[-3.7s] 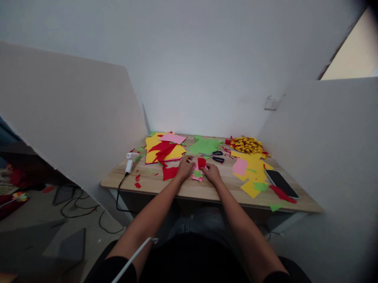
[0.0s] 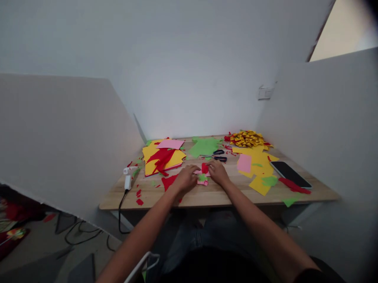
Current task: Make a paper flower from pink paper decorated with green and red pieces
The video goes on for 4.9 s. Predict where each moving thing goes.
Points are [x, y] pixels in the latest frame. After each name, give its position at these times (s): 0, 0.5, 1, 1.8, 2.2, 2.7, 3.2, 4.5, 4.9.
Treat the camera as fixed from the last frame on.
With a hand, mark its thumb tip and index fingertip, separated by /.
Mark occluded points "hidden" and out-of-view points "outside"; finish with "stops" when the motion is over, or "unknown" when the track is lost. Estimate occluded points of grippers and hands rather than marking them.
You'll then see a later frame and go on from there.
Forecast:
pink paper flower with red and green pieces: [203, 174] [203, 175] [201, 172] [197, 168] [203, 170] stops
red paper piece: [169, 182] [169, 182] [169, 182] [169, 182] [169, 182] [173, 180] [172, 174] [181, 185] [181, 185]
left hand: [198, 175]/[199, 169] [198, 176]/[199, 172] [196, 175]/[196, 167] [192, 170]/[190, 167] [189, 166]/[188, 163] [167, 178]/[164, 178] [170, 177]/[167, 172] [184, 178]/[183, 178] [184, 178]/[183, 179]
right hand: [208, 166]/[206, 167] [210, 172]/[204, 172] [209, 169]/[206, 163] [207, 170]/[206, 163] [213, 168]/[211, 166] [219, 164]/[215, 162] [218, 155]/[213, 152] [182, 175]/[184, 179] [182, 176]/[184, 180]

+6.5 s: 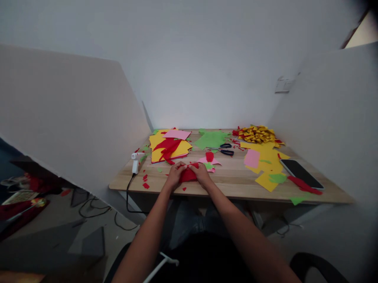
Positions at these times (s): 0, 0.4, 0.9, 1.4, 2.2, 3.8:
red paper piece: [188, 174] [188, 174] [187, 174] [188, 171] [187, 169] [192, 164]
left hand: [187, 167]/[185, 169] [188, 167]/[185, 169] [186, 164]/[184, 166] [188, 167]/[184, 164] [187, 165]/[181, 162] [179, 161]/[175, 160]
right hand: [189, 166]/[190, 170] [188, 165]/[190, 168] [189, 164]/[190, 167] [190, 164]/[191, 162] [191, 163]/[193, 159] [196, 161]/[196, 157]

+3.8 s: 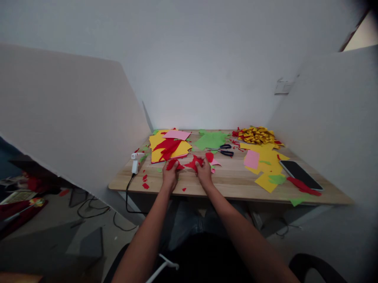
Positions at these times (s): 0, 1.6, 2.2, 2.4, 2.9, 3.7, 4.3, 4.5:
red paper piece: [192, 164] [187, 162] [183, 164] [181, 161] [187, 162] stops
scissors with dark handles: [223, 149] [221, 150] [229, 142] [218, 151] [202, 174] [202, 172] [202, 170] [207, 173]
left hand: [179, 161]/[175, 161] [185, 159]/[184, 160] [189, 164]/[184, 159] [186, 159]/[183, 162] [192, 162]/[189, 162] [189, 160]/[188, 162] stops
right hand: [196, 162]/[196, 157] [222, 147]/[224, 146] [225, 144]/[228, 140] [210, 152]/[216, 148] [203, 174]/[202, 165] [204, 174]/[201, 169] stops

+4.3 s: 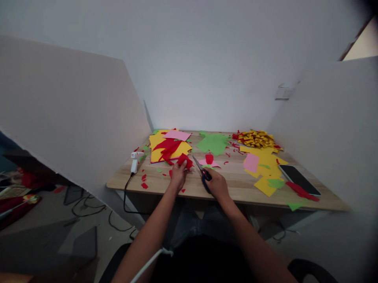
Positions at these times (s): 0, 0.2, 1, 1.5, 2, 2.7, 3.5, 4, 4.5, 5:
red paper piece: [185, 162] [186, 162] [187, 162] [188, 167] stops
scissors with dark handles: [202, 172] [207, 175] [206, 174] [199, 179] [200, 179] [197, 184] [199, 183] [197, 183] [198, 185] [200, 181]
right hand: [203, 176]/[202, 170] [201, 175]/[203, 170] [205, 173]/[201, 168] [193, 183]/[194, 176] [196, 183]/[195, 177] [189, 187]/[191, 181] [192, 187]/[195, 178] [189, 186]/[193, 183] [188, 187]/[194, 184] [196, 180]/[198, 179]

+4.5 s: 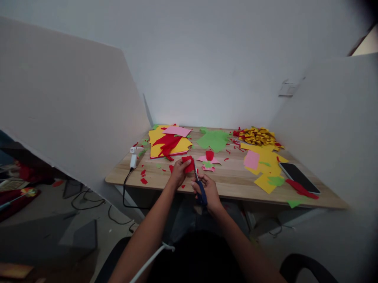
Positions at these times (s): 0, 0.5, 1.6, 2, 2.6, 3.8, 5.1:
red paper piece: [188, 164] [188, 164] [189, 161] [189, 162] [189, 162] [184, 160] [183, 157]
scissors with dark handles: [198, 181] [201, 177] [203, 174] [204, 174] [195, 181] [197, 167] [197, 169]
left hand: [192, 161]/[191, 162] [192, 160]/[191, 161] [193, 161]/[190, 160] [193, 160]/[190, 159] [191, 162]/[188, 158] [188, 159]/[183, 157] [187, 158]/[183, 157]
right hand: [188, 183]/[194, 180] [196, 176]/[198, 175] [204, 174]/[198, 173] [205, 174]/[198, 174] [184, 183]/[188, 182] [196, 173]/[199, 162] [197, 172]/[197, 165]

